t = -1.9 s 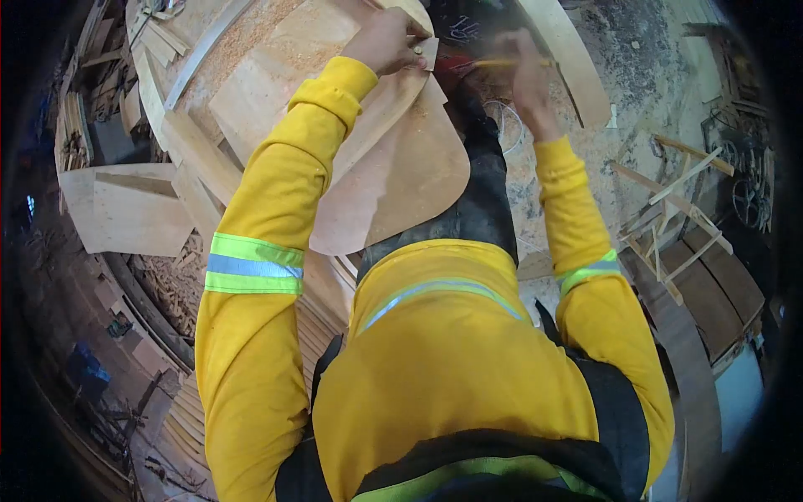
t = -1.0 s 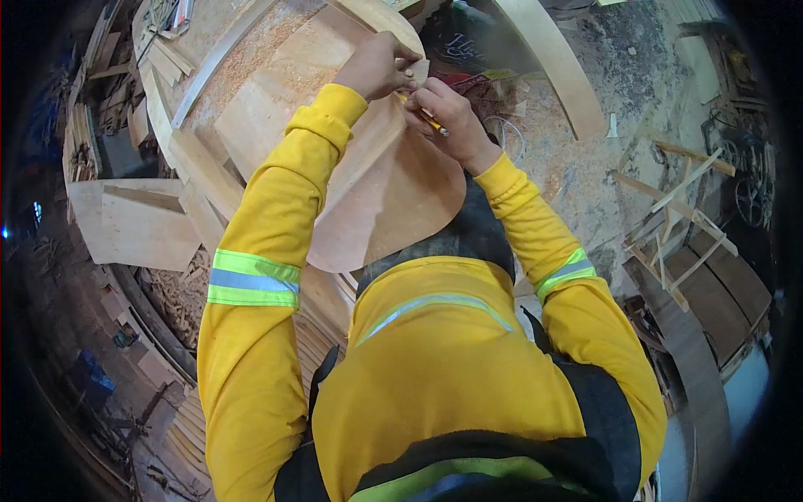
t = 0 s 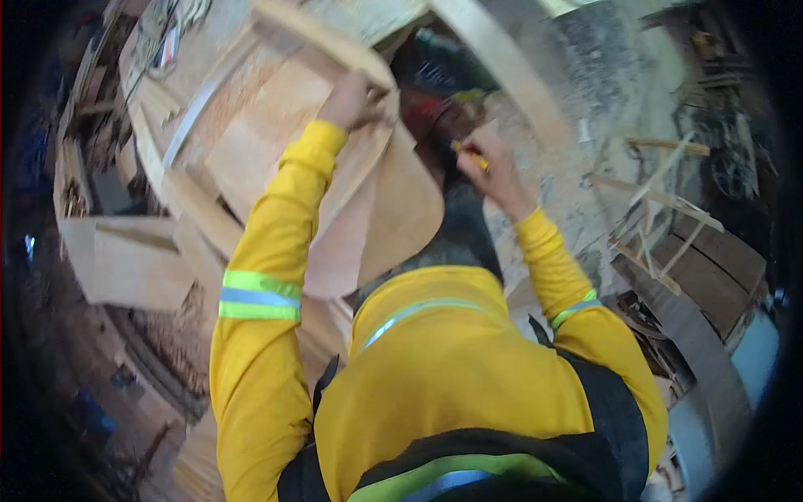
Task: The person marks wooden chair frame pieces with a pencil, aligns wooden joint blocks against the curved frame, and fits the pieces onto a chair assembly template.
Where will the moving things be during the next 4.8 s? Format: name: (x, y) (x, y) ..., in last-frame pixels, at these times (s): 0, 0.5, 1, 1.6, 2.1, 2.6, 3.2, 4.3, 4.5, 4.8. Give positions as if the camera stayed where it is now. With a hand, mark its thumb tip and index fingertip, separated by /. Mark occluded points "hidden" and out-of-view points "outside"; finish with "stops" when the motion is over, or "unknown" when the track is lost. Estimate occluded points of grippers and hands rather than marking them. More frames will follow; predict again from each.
yellow pencil: (472, 156) (470, 138) (374, 101) (403, 101) (376, 222) hidden hidden (388, 97) (371, 99) (339, 105)
U-shaped wooden chair frame: (358, 169) (352, 176) (337, 199) (332, 198) (337, 194) (340, 189) (323, 206) (254, 245) stops
small wooden block with dowel: (386, 105) (380, 106) (376, 122) (400, 123) (384, 228) stops
left hand: (384, 112)/(382, 91) (382, 121)/(363, 76) (327, 241)/(295, 234) (329, 265)/(299, 263) (258, 257)/(236, 268) (254, 242)/(234, 258) (231, 259)/(210, 268) (77, 299)/(66, 319) (66, 306)/(53, 326) (58, 323)/(40, 344)
right hand: (462, 155)/(468, 151) (462, 142)/(458, 131) (376, 115)/(371, 84) (394, 136)/(391, 108) (384, 238)/(380, 216) (383, 96)/(392, 81) (358, 88)/(375, 70) (369, 124)/(385, 99) (357, 99)/(376, 117) (324, 108)/(336, 118)

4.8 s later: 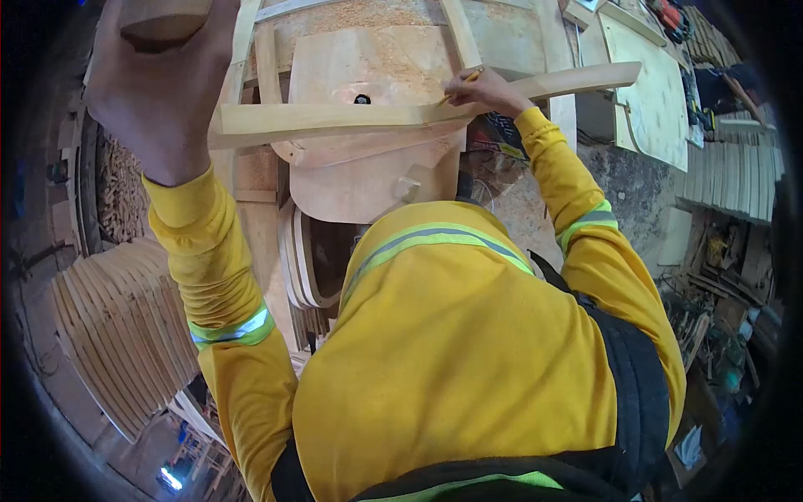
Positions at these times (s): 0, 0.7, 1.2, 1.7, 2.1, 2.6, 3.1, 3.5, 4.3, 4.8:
yellow pencil: (460, 87) (467, 94) (465, 95) (466, 95) (466, 95) (449, 95) stops
right hand: (452, 79)/(450, 92) (453, 113)/(460, 108) (450, 112)/(457, 108) (450, 113)/(459, 108) (451, 113)/(459, 109) (431, 111)/(439, 106) (428, 116)/(439, 110) stops

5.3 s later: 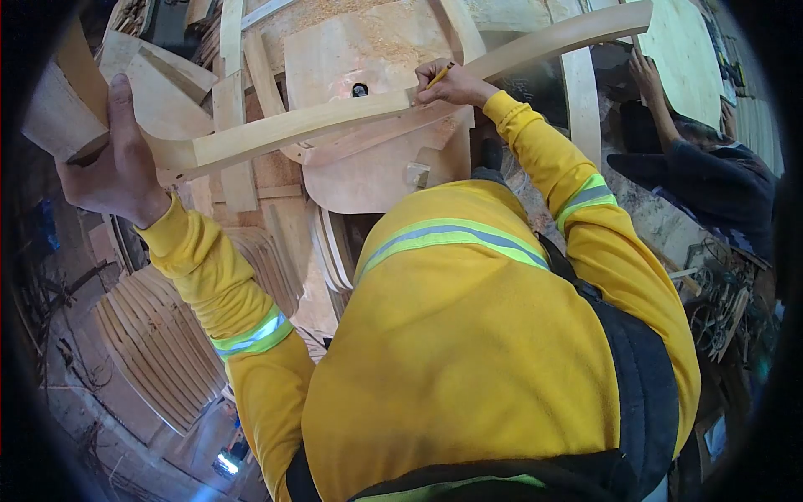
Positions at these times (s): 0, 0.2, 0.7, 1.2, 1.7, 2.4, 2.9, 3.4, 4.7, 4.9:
yellow pencil: (438, 77) (438, 75) (441, 68) (544, 78) (590, 59) (560, 13) outside outside outside outside
U-shaped wooden chair frame: (307, 122) (307, 120) (308, 121) (320, 115) (307, 136) (295, 162) (344, 154) (347, 137) (356, 141) (367, 132)
left hand: (120, 74)/(90, 91) (120, 76)/(90, 94) (122, 84)/(88, 104) (117, 107)/(86, 130) (134, 148)/(108, 163) (179, 176)/(167, 181) (243, 137)/(239, 137) (240, 144)/(222, 146) (210, 124)/(187, 120) (248, 119)/(228, 112)
right hand: (418, 100)/(432, 93) (418, 99)/(432, 92) (418, 90)/(429, 84) (518, 84)/(515, 87) (590, 33)/(575, 20) outside unknown

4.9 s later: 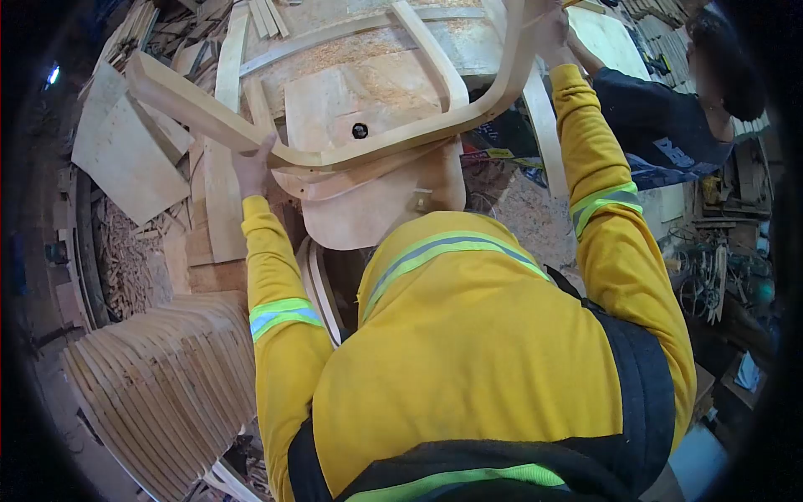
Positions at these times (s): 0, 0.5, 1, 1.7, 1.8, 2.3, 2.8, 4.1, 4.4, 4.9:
yellow pencil: (552, 11) (555, 7) outside outside outside (436, 188) (426, 206) (356, 209) (354, 199) (354, 199)
U-shaped wooden chair frame: (395, 139) (406, 154) (414, 183) (418, 160) (423, 153) (423, 155) (417, 158) (407, 149) stops
small wooden block with dowel: (420, 200) (420, 200) (420, 200) (419, 199) (419, 199) (418, 198) (424, 212) (359, 223) (358, 214) (356, 214)
left hand: (271, 135)/(247, 129) (278, 155)/(250, 151) (290, 171)/(260, 177) (312, 184)/(289, 194) (309, 184)/(288, 194) (311, 177)/(287, 188) (306, 203)/(273, 203) (342, 230)/(346, 220) (342, 222)/(343, 219) (341, 220)/(341, 220)
right hand: outside outside outside outside outside (435, 200)/(437, 182) (418, 228)/(428, 198) (350, 231)/(353, 205) (355, 221)/(351, 196) (356, 222)/(352, 194)

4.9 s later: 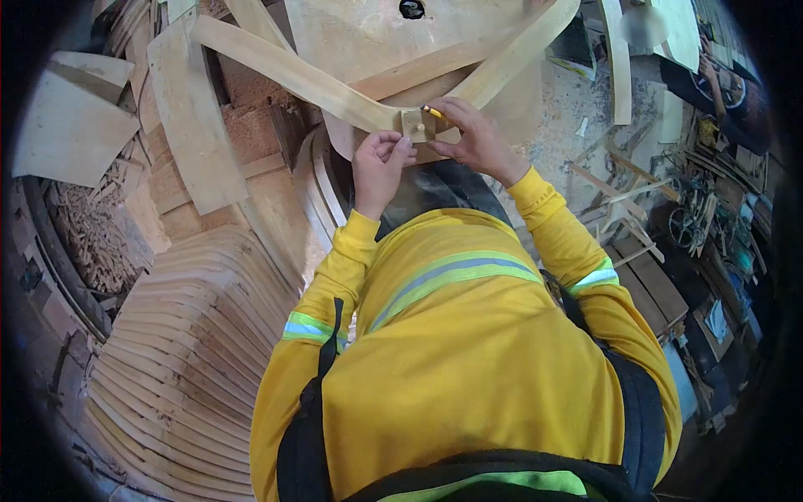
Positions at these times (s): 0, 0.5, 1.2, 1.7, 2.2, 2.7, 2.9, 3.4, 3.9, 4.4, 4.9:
yellow pencil: (433, 112) (442, 112) (457, 121) (474, 151) (514, 174) (544, 154) (552, 160) (512, 136) (496, 164) (466, 173) (454, 138)
small wooden block with dowel: (417, 125) (410, 123) (424, 131) (446, 142) (463, 144) (494, 156) (504, 162) (460, 146) (443, 167) (427, 194) (419, 135)
left hand: (407, 140)/(402, 138) (405, 140)/(400, 134) (432, 158)/(422, 133) (453, 180)/(448, 147) (478, 196)/(464, 149) (480, 200)/(485, 159) (503, 220)/(508, 165) (461, 206)/(450, 132) (462, 221)/(430, 151) (422, 213)/(412, 180) (415, 155)/(408, 129)
right hand: (436, 145)/(431, 105) (437, 152)/(439, 99) (438, 154)/(441, 112) (447, 184)/(435, 149) (480, 214)/(470, 157) (499, 209)/(493, 137) (518, 223)/(493, 162) (474, 182)/(477, 124) (469, 203)/(453, 151) (451, 226)/(436, 163) (437, 158)/(437, 146)

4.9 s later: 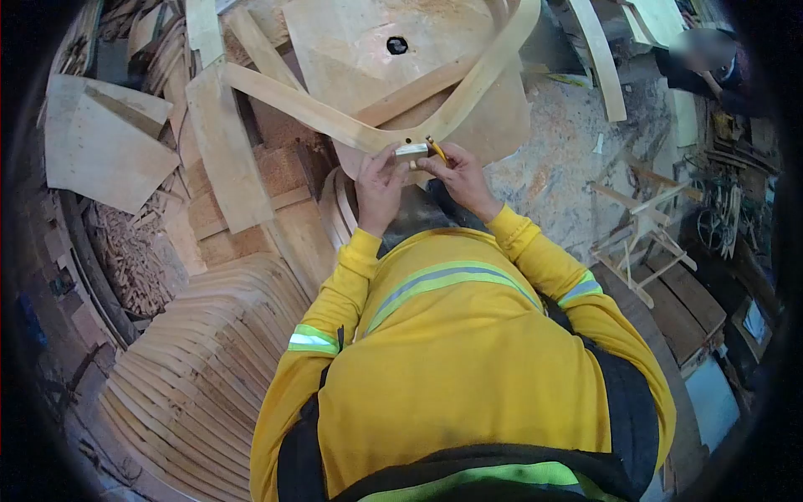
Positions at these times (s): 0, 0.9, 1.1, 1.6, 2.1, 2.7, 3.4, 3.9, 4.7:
yellow pencil: (437, 148) (431, 131) (432, 133) (445, 120) (426, 124) (425, 122) (438, 126) (442, 137) (456, 141)
left hand: (404, 167)/(397, 145) (398, 148)/(391, 135) (399, 150)/(392, 137) (399, 158)/(381, 135) (409, 159)/(402, 113) (407, 171)/(380, 138) (407, 166)/(392, 128) (405, 161)/(393, 129) (400, 165)/(368, 129)
right hand: (423, 167)/(424, 158) (419, 142)/(421, 138) (419, 146)/(422, 143) (426, 147)/(433, 117) (423, 156)/(417, 108) (423, 157)/(418, 110) (426, 161)/(427, 121) (429, 157)/(432, 141) (430, 160)/(428, 144)

